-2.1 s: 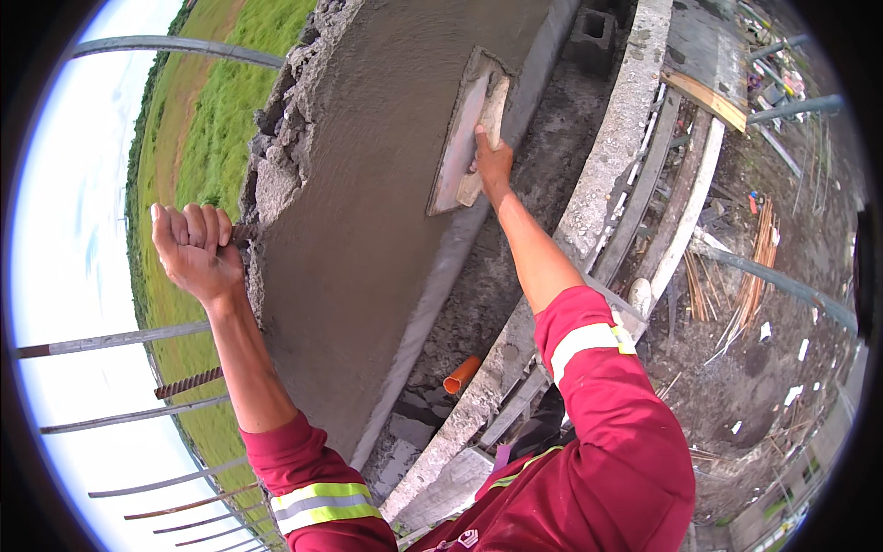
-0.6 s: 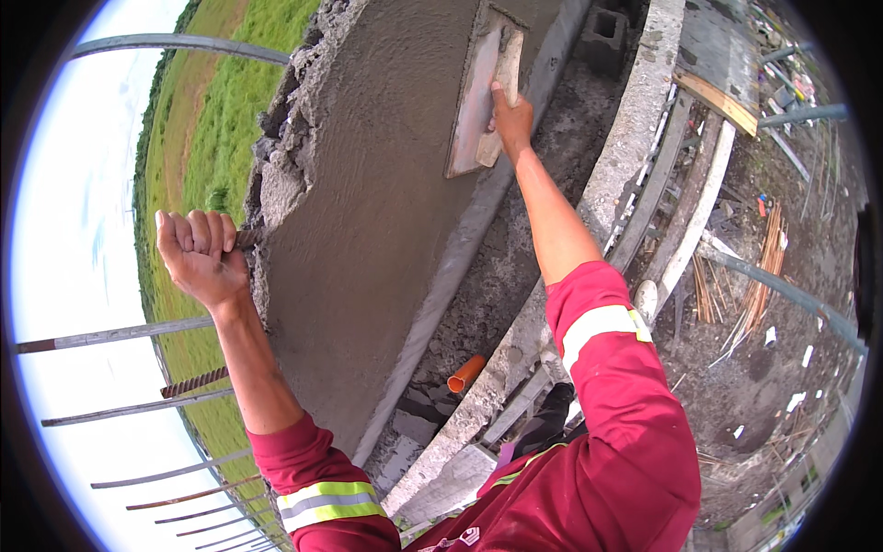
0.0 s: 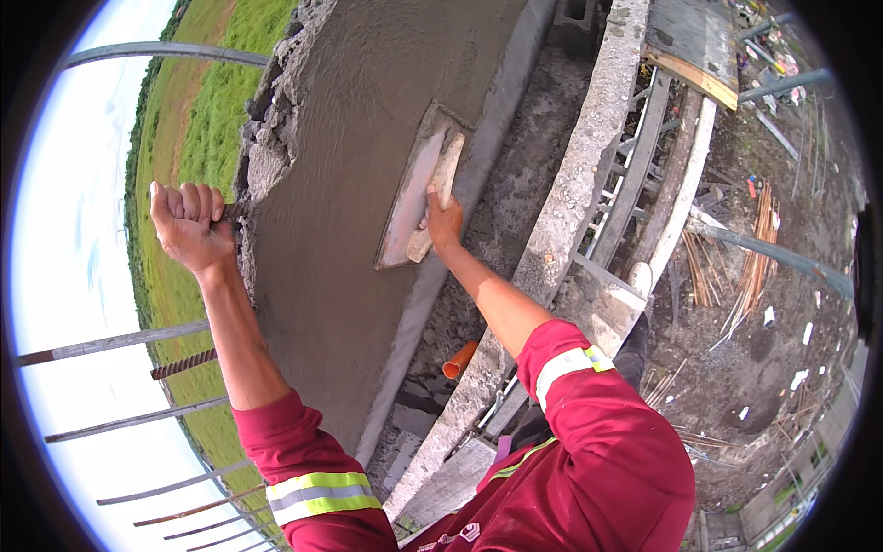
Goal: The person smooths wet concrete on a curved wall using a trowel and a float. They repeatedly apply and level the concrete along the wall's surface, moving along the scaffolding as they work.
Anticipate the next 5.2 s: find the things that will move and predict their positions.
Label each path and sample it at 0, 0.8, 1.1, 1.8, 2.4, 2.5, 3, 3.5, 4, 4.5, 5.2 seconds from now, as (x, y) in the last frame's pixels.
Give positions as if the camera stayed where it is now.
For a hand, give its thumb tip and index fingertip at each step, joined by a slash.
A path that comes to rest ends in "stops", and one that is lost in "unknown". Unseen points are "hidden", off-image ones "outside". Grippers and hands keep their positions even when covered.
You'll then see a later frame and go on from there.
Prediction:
plastering float with wooden handle: (426, 188) (400, 221) (419, 89) (546, 20) (425, 226) (413, 228) (379, 213) (332, 280) (361, 176) (424, 35) (422, 121)
left hand: (155, 183)/(176, 218) (159, 193)/(181, 224) (162, 205)/(184, 232) (168, 202)/(190, 227) (171, 188)/(193, 216) (170, 187)/(192, 214) (171, 171)/(191, 202) (164, 171)/(182, 200) (158, 181)/(177, 216) (153, 201)/(175, 232) (158, 190)/(181, 219)
right hand: (429, 188)/(428, 195) (421, 209)/(409, 218) (450, 76)/(441, 82) (555, 4)/(541, 7) (439, 221)/(430, 232) (427, 227)/(422, 235) (393, 221)/(392, 224) (354, 300)/(351, 263) (392, 183)/(364, 150) (449, 44)/(454, 13) (432, 118)/(428, 126)

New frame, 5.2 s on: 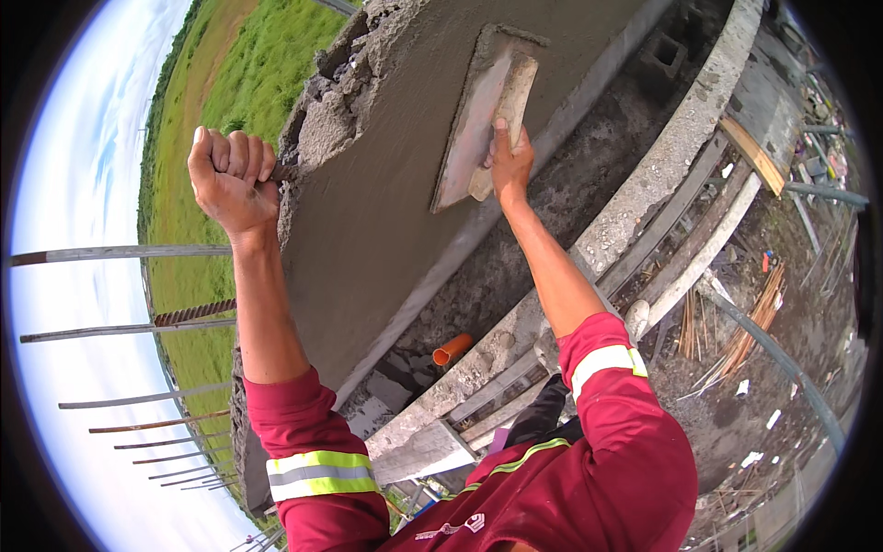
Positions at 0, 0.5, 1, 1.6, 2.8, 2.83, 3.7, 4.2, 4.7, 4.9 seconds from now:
plastering float with wooden handle: (490, 119) (361, 219) (354, 342) (445, 204) (549, 112) (537, 142) (431, 203) outside (739, 87) (751, 114)
left hand: (199, 130)/(219, 167) (208, 111)/(223, 152) (216, 105)/(228, 141) (220, 107)/(233, 144) (229, 109)/(243, 146) (229, 108)/(243, 145) (224, 109)/(236, 147) (215, 125)/(234, 158) (197, 154)/(218, 180) (200, 156)/(220, 182)
right hand: (502, 121)/(494, 124) (372, 255)/(389, 218) (371, 358)/(368, 324) (469, 199)/(456, 208) (565, 106)/(543, 107) (552, 134)/(533, 135) (450, 205)/(435, 213) outside (755, 74)/(737, 64) (762, 109)/(747, 97)

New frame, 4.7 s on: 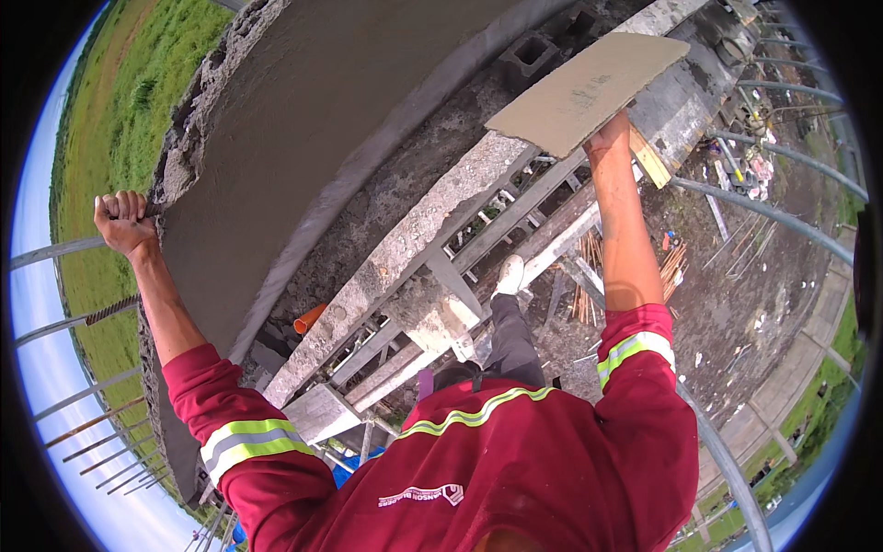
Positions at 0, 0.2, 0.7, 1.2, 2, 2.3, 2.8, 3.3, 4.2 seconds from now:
plastering float with wooden handle: (586, 92) (597, 119) (522, 127) (443, 96) (387, 46) outside (654, 97) (715, 228) (771, 238)
left hand: (99, 195)/(114, 214) (100, 195)/(115, 215) (104, 196)/(120, 212) (101, 216)/(119, 232) (105, 215)/(123, 229) (109, 206)/(127, 220) (185, 56)/(182, 54) outside outside
right hand: (610, 80)/(592, 69) (612, 115)/(597, 102) (542, 115)/(524, 121) (453, 84)/(443, 95) (404, 36)/(395, 53) outside (680, 95)/(660, 104) (729, 236)/(719, 220) (781, 242)/(775, 230)

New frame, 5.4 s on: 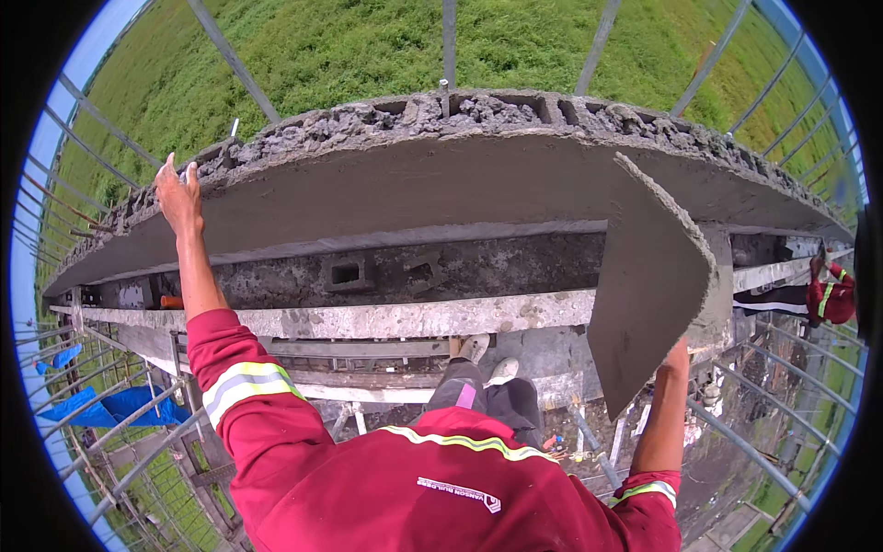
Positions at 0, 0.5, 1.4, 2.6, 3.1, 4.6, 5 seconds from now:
plastering float with wooden handle: (648, 283) (431, 276) (300, 238) (263, 183) (288, 187) (248, 196) (379, 167)
left hand: (195, 169)/(179, 159) (428, 310)/(424, 302) (287, 248)/(301, 244) (275, 196)/(256, 203) (305, 197)/(270, 200) (250, 211)/(249, 212) (399, 184)/(353, 181)
right hand: (648, 309)/(635, 294) (452, 319)/(436, 290) (346, 91)/(378, 98) (358, 82)/(389, 87) (361, 81)/(387, 89) (343, 90)/(374, 98) (336, 89)/(365, 96)

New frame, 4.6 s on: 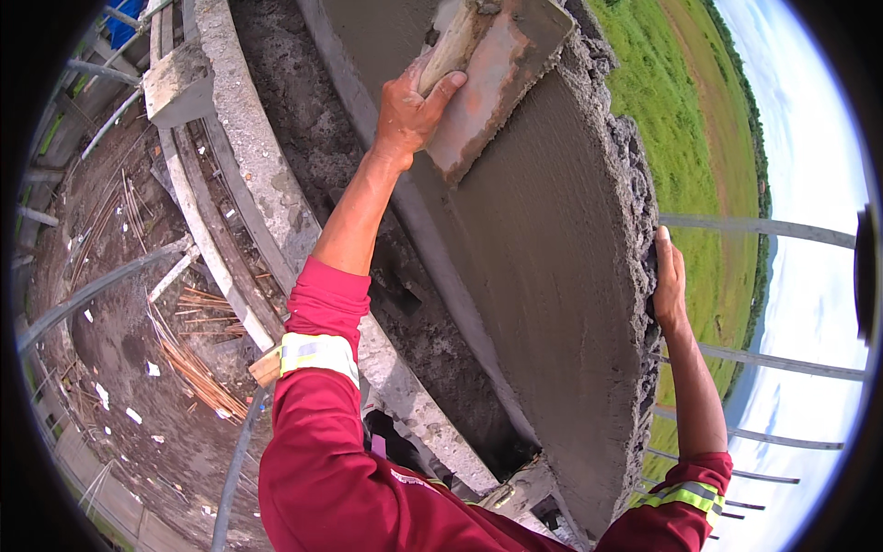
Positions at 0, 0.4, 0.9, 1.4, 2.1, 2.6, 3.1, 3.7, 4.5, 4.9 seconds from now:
plastering float with wooden handle: (483, 66) (572, 282) (434, 213) (497, 190) (424, 117) (390, 129) (407, 98) (547, 224) (475, 226) (547, 263)
left hand: (465, 78)/(446, 63) (548, 299)/(553, 256) (422, 203)/(428, 217) (486, 189)/(476, 185) (412, 101)/(417, 114) (379, 114)/(387, 128) (398, 83)/(398, 95) (539, 255)/(513, 207) (460, 217)/(461, 227) (525, 255)/(519, 252)
right hand: (665, 230)/(644, 250) (665, 217)/(637, 227) (666, 211)/(643, 217) (668, 215)/(648, 224) (675, 226)/(659, 245) (673, 229)/(658, 251) (674, 234)/(656, 250) (672, 217)/(650, 225) (661, 211)/(641, 218) (666, 213)/(644, 219)

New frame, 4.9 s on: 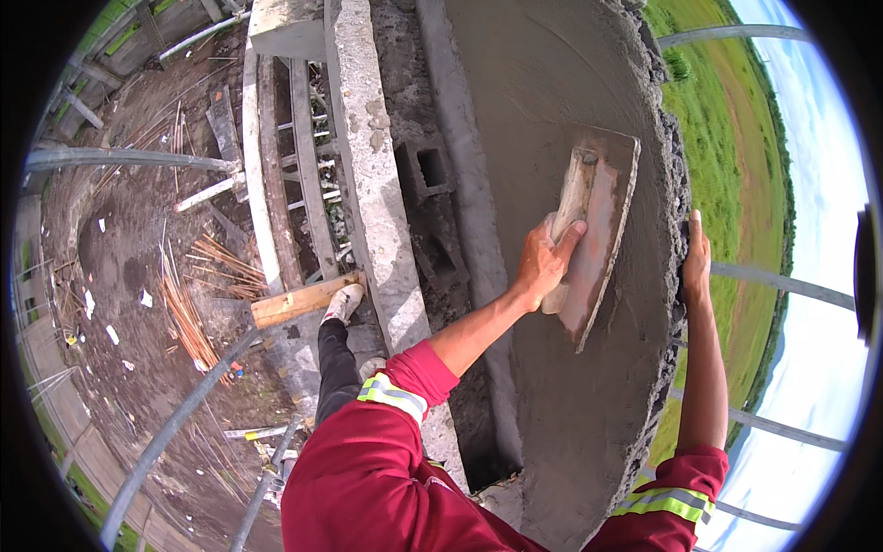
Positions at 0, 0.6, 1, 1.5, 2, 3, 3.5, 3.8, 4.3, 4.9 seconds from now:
plastering float with wooden handle: (590, 235) (525, 134) (624, 185) (485, 58) (530, 55) (578, 346) (584, 224) (564, 71) (469, 44) (472, 13)
left hand: (575, 219)/(566, 224) (515, 115)/(510, 133) (598, 182)/(582, 170) (480, 40)/(475, 58) (527, 45)/(512, 49) (552, 347)/(583, 332) (551, 233)/(578, 202) (545, 90)/(538, 60) (464, 33)/(451, 37) outside/(469, 0)
right hand: (695, 214)/(676, 226) (697, 221)/(677, 238) (697, 225)/(679, 237) (699, 226)/(682, 248) (697, 227)/(677, 243) (696, 208)/(671, 223) (696, 219)/(674, 233) (698, 234)/(681, 244) (698, 250)/(685, 267) (695, 253)/(681, 272)

